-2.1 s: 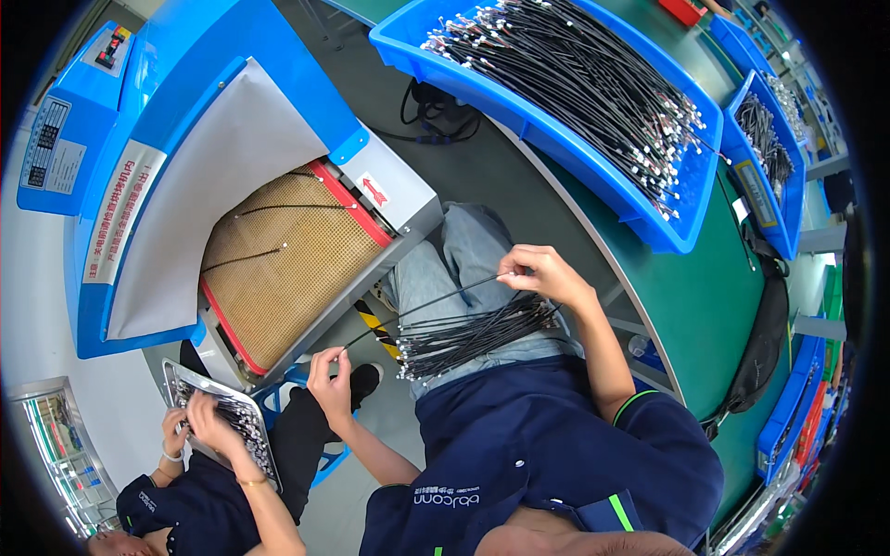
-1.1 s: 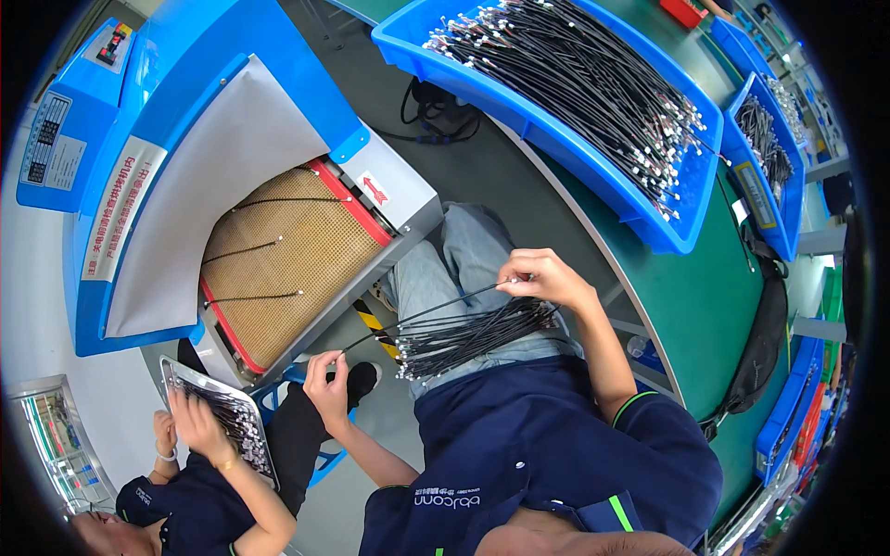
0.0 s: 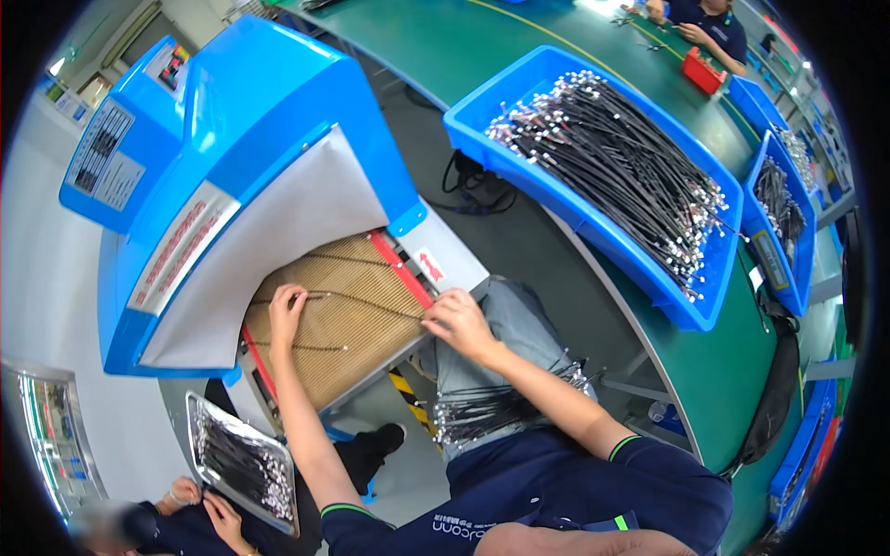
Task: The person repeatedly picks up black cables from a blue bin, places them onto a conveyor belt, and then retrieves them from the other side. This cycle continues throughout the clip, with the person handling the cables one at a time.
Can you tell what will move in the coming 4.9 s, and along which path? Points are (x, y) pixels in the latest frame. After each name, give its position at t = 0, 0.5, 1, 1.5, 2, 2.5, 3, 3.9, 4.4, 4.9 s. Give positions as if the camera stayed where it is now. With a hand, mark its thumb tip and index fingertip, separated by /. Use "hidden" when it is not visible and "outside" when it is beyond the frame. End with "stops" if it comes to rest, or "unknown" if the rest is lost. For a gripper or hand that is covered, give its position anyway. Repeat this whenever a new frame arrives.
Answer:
black cable with metal ends: (364, 303) (374, 288) (400, 301) stops
black cable with metal ends: hidden hidden hidden (516, 381) (543, 369) (545, 371) (541, 371) (497, 369) (489, 373) (488, 375)
left hand: (303, 295)/(301, 292) (292, 289)/(286, 276) (422, 375)/(422, 366) (445, 404)/(446, 399) (481, 394)/(481, 388) (487, 394)/(485, 388) (481, 392)/(480, 388) (417, 404)/(413, 401) (406, 408)/(402, 405) (405, 409)/(402, 406)
right hand: (427, 324)/(430, 318) (423, 329)/(426, 316) (514, 391)/(515, 386) (526, 379)/(523, 371) (501, 391)/(496, 385) (502, 392)/(499, 385) (509, 385)/(507, 379) (552, 349)/(549, 340) (553, 350)/(553, 344) (553, 355)/(556, 350)

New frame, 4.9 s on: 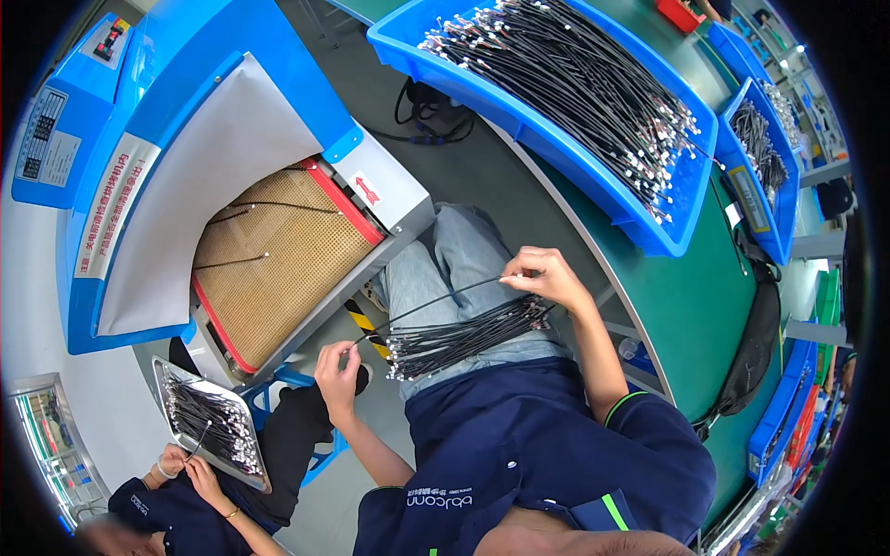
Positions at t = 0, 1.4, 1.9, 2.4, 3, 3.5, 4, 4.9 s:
black cable with metal ends: (424, 303) (286, 228) (278, 224) stops
left hand: (353, 348)/(349, 345) (249, 237)/(246, 234) (260, 239)/(252, 228) (665, 540)/(728, 526) outside/(726, 544) outside/(716, 547) (644, 482)/(653, 474) (420, 338)/(415, 329)
right hand: (504, 282)/(507, 276) (370, 248)/(369, 240) (408, 263)/(406, 254) (469, 322)/(467, 316) (470, 325)/(468, 317) (471, 325)/(469, 319) (473, 328)/(473, 319) (466, 317)/(460, 307)

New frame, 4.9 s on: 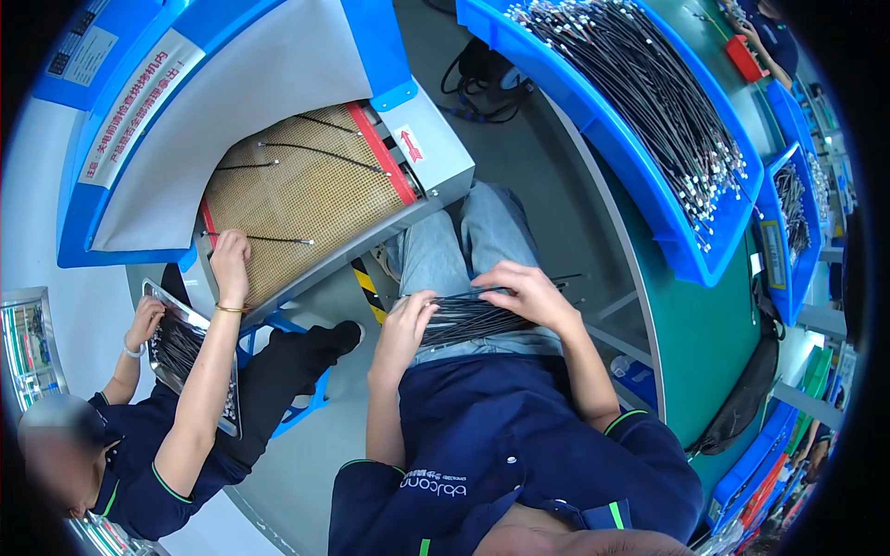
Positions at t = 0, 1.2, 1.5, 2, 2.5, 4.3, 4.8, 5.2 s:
black cable with metal ends: (498, 288) (510, 284) (509, 285) (509, 286) (447, 271) (421, 256) (335, 181) (314, 161)
left hand: (433, 308)/(429, 298) (440, 308)/(437, 302) (438, 310)/(434, 304) (439, 310)/(439, 304) (360, 308)/(357, 303) (330, 275)/(325, 270) (269, 187)/(266, 183) (289, 192)/(281, 174)
right hand: (487, 297)/(482, 285) (475, 303)/(472, 294) (473, 302)/(470, 294) (471, 303)/(470, 295) (525, 265)/(525, 257) (511, 257)/(512, 252) (406, 205)/(412, 197) (438, 211)/(440, 205)

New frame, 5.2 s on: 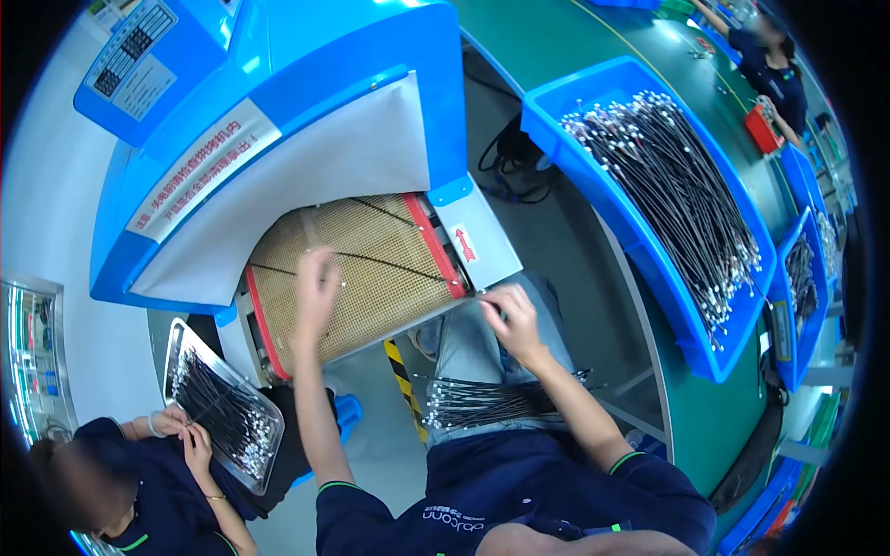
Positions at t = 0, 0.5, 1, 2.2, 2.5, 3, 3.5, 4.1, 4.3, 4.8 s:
black cable with metal ends: hidden hidden hidden (517, 387) (515, 384) (527, 356) (522, 367) stops
left hand: (339, 271)/(332, 252) (515, 416)/(515, 390) (522, 410)/(522, 389) (446, 390)/(438, 367) (462, 390)/(449, 365) (530, 410)/(521, 387) (451, 389)/(449, 379) (464, 387)/(460, 380) (465, 387)/(464, 380) unknown
right hand: (483, 305)/(485, 299) (503, 370)/(503, 368) (499, 368)/(501, 365) (506, 386)/(515, 382) (509, 381)/(516, 380) (542, 353)/(544, 351) (496, 379)/(488, 366) (481, 390)/(476, 380) (482, 388)/(481, 378) (487, 381)/(485, 371)

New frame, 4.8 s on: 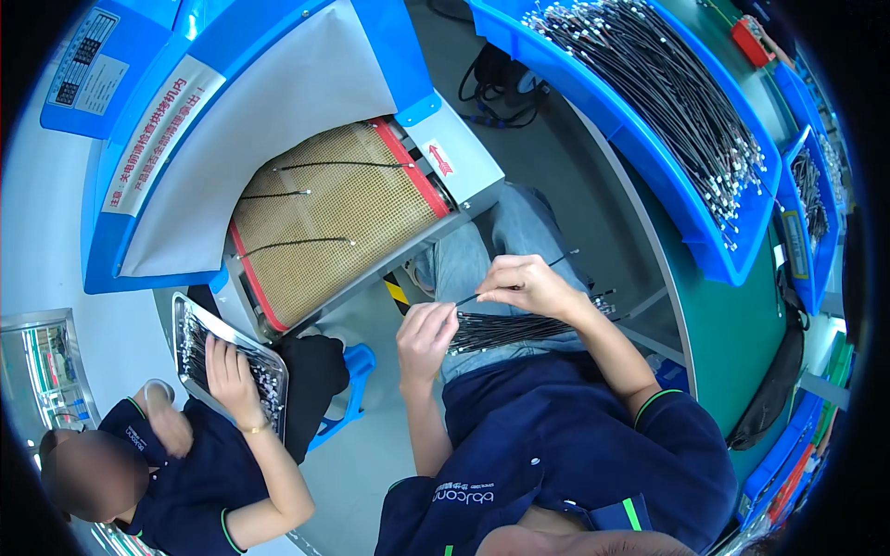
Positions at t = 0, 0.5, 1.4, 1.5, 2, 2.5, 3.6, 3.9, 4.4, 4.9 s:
black cable with metal ends: (512, 281) (451, 288) (434, 300) (436, 302) (438, 312) (435, 317) (350, 179) stops
black cable with metal ends: hidden hidden hidden hidden hidden hidden hidden hidden (513, 293) (532, 287)
right hand: (483, 301)/(479, 291) (520, 264)/(516, 256) (522, 267)/(519, 257) (521, 271)/(519, 261) (522, 287)/(521, 278) (519, 291)/(517, 284) (448, 222)/(445, 204) (524, 310)/(526, 300) (519, 299)/(522, 293) (496, 300)/(492, 290)

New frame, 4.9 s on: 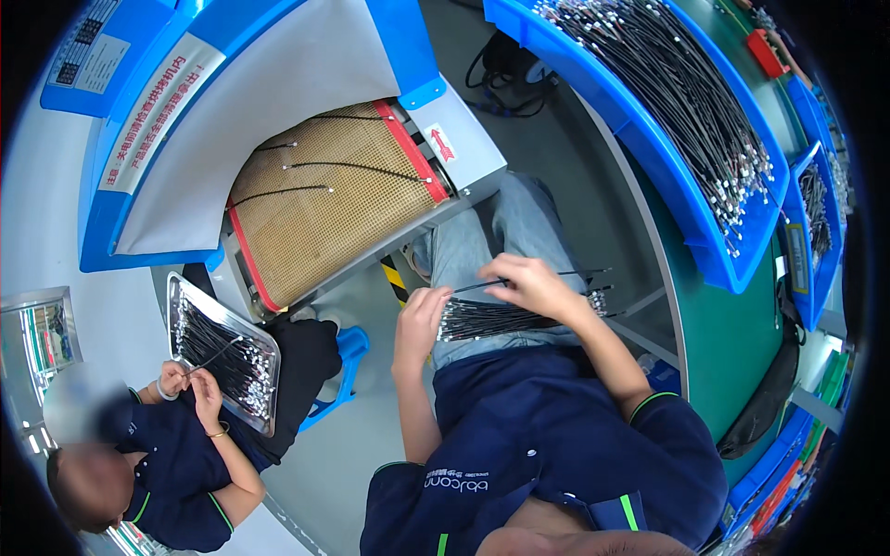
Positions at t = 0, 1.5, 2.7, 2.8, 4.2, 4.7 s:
black cable with metal ends: (528, 278) (517, 265) (451, 270) (449, 272) (393, 189) (370, 172)
left hand: (446, 298)/(445, 289) (444, 295)/(440, 287) (372, 315)/(368, 312) (367, 315)/(365, 312) (319, 187)/(316, 183) (307, 158)/(305, 155)
right hand: (491, 290)/(488, 279) (490, 280)/(495, 271) (532, 248)/(532, 241) (533, 249)/(535, 242) (475, 215)/(478, 208) (432, 210)/(434, 203)

